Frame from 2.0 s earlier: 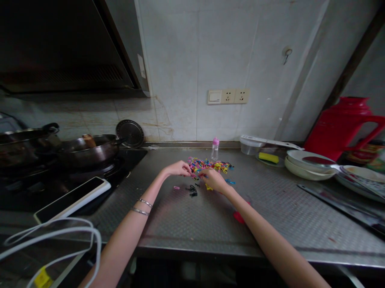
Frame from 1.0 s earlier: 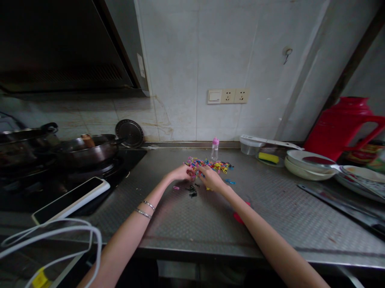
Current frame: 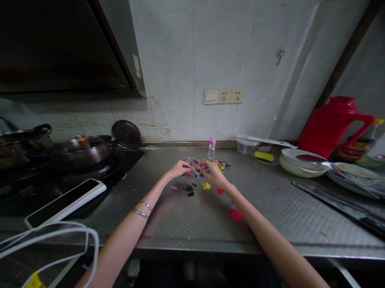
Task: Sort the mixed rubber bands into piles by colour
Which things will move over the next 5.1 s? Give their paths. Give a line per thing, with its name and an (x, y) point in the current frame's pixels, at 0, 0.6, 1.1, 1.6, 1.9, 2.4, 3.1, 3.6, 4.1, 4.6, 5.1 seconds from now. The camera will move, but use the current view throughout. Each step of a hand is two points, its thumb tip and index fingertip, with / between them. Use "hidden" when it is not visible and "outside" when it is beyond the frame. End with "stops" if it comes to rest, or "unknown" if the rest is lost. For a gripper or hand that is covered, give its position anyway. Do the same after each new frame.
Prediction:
yellow rubber band: hidden (195, 169) (205, 183) hidden hidden hidden hidden hidden hidden hidden hidden
yellow rubber band: hidden hidden hidden hidden hidden hidden hidden hidden hidden (184, 161) (210, 185)
left hand: (195, 170)/(195, 171) (197, 171)/(198, 172) (205, 183)/(204, 182) (198, 171)/(197, 172) (194, 167)/(194, 169) (191, 159)/(191, 163) (186, 161)/(186, 162) (176, 170)/(179, 169) (178, 163)/(178, 164) (183, 161)/(184, 162) (210, 183)/(211, 184)
right hand: (203, 171)/(199, 165) (207, 169)/(204, 163) (222, 165)/(221, 163) (222, 171)/(224, 171) (222, 171)/(222, 171) (220, 171)/(218, 169) (206, 158)/(203, 158) (223, 156)/(220, 155) (225, 165)/(223, 165) (223, 171)/(222, 170) (223, 168)/(222, 169)

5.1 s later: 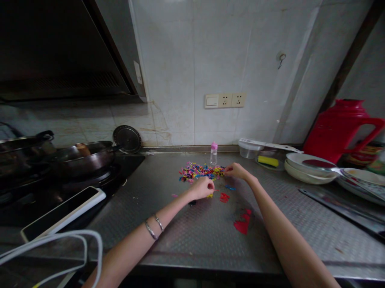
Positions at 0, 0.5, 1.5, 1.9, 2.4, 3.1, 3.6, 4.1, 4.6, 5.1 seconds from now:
pink rubber band: hidden hidden hidden (191, 179) (186, 180) (173, 193) (173, 193) (173, 193) hidden hidden
pink rubber band: hidden hidden hidden hidden hidden hidden (200, 177) (203, 173) (177, 185) hidden
left hand: (213, 190)/(214, 191) (218, 188)/(218, 189) (191, 180)/(191, 180) (191, 184)/(191, 185) (187, 181)/(186, 182) (175, 187)/(173, 187) (177, 176)/(175, 179) (178, 173)/(176, 175) (176, 172)/(176, 174) (180, 181)/(179, 180)
right hand: (225, 174)/(225, 174) (224, 171)/(225, 172) (208, 188)/(208, 191) (213, 179)/(215, 183) (213, 180)/(210, 183) (201, 186)/(199, 183) (204, 181)/(200, 180) (205, 176)/(202, 173) (182, 184)/(177, 184) (202, 179)/(197, 179)

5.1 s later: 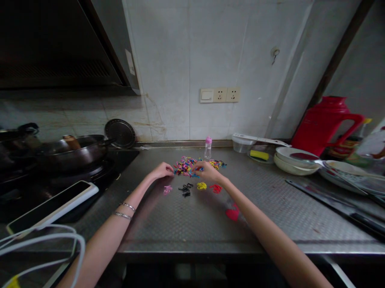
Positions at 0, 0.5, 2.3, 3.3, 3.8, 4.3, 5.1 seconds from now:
blue rubber band: hidden hidden hidden (223, 165) (223, 165) (220, 173) hidden
left hand: (175, 175)/(174, 173) (174, 172)/(175, 173) (205, 171)/(201, 176) (180, 165)/(182, 167) (179, 165)/(181, 167) (178, 169)/(179, 170) (180, 174)/(177, 175)
right hand: (196, 172)/(191, 172) (216, 166)/(212, 165) (221, 168)/(218, 166) (226, 167)/(224, 167) (226, 167)/(223, 166) (222, 175)/(218, 174) (222, 172)/(219, 173)

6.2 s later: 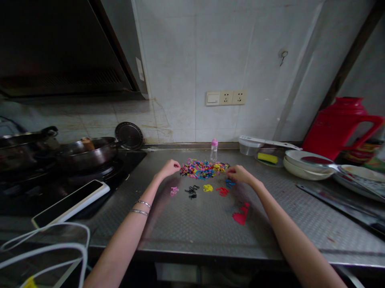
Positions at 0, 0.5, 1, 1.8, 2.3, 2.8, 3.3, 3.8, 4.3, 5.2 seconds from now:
black rubber band: (180, 168) (189, 181) hidden hidden hidden hidden hidden hidden hidden hidden
black rubber band: hidden hidden hidden hidden (198, 170) (204, 171) (203, 168) (196, 186) hidden hidden
left hand: (180, 169)/(181, 170) (186, 180)/(187, 182) (193, 181)/(189, 184) (191, 169)/(188, 174) (199, 173)/(199, 171) (206, 174)/(202, 179) (200, 168)/(198, 174) (196, 167)/(194, 173) (201, 175)/(198, 181) (189, 167)/(189, 167)
right hand: (230, 175)/(227, 177) (224, 172)/(219, 171) (215, 178)/(211, 176) (214, 172)/(210, 170) (211, 171)/(210, 167) (206, 170)/(205, 166) (207, 170)/(207, 166) (198, 184)/(194, 180) (203, 173)/(201, 169) (232, 178)/(228, 179)

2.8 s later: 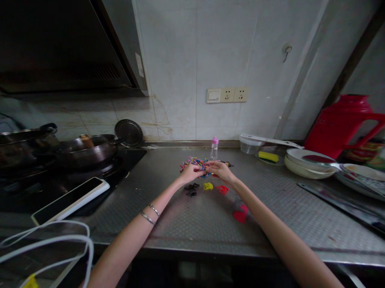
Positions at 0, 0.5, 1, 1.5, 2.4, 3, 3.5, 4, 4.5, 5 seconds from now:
black rubber band: (205, 169) (204, 166) (196, 184) hidden hidden hidden hidden hidden hidden hidden
left hand: (206, 172)/(202, 177) (200, 166)/(198, 172) (196, 165)/(194, 171) (201, 173)/(198, 179) (189, 165)/(189, 165) (185, 174)/(184, 174) (184, 171)/(184, 172) (191, 175)/(190, 177) (192, 172)/(192, 175) (193, 168)/(192, 171)
right hand: (206, 168)/(205, 165) (207, 168)/(207, 164) (198, 183)/(194, 178) (203, 171)/(201, 167) (233, 176)/(229, 177) (230, 172)/(226, 172) (231, 173)/(227, 173) (228, 171)/(224, 172) (221, 173)/(216, 172) (216, 174)/(214, 174)

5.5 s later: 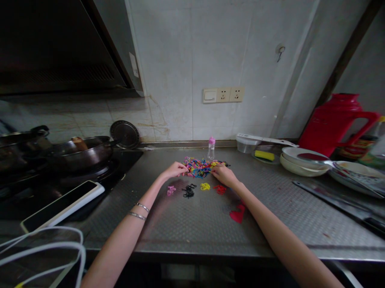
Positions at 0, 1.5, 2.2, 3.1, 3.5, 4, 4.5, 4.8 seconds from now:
pink rubber band: hidden (188, 171) (174, 186) hidden hidden hidden hidden hidden
pink rubber band: hidden hidden hidden (187, 172) (174, 177) (180, 172) (190, 164) (191, 165)
left hand: (189, 170)/(189, 173) (189, 172)/(190, 173) (174, 185)/(176, 187) (171, 174)/(172, 177) (170, 170)/(171, 172) (181, 175)/(183, 173) (192, 166)/(192, 169) (191, 166)/(191, 168)
right hand: (213, 173)/(212, 173) (212, 176)/(209, 178) (205, 175)/(201, 177) (190, 173)/(185, 173) (176, 182)/(172, 178) (181, 173)/(179, 168) (192, 167)/(190, 162) (193, 166)/(191, 162)

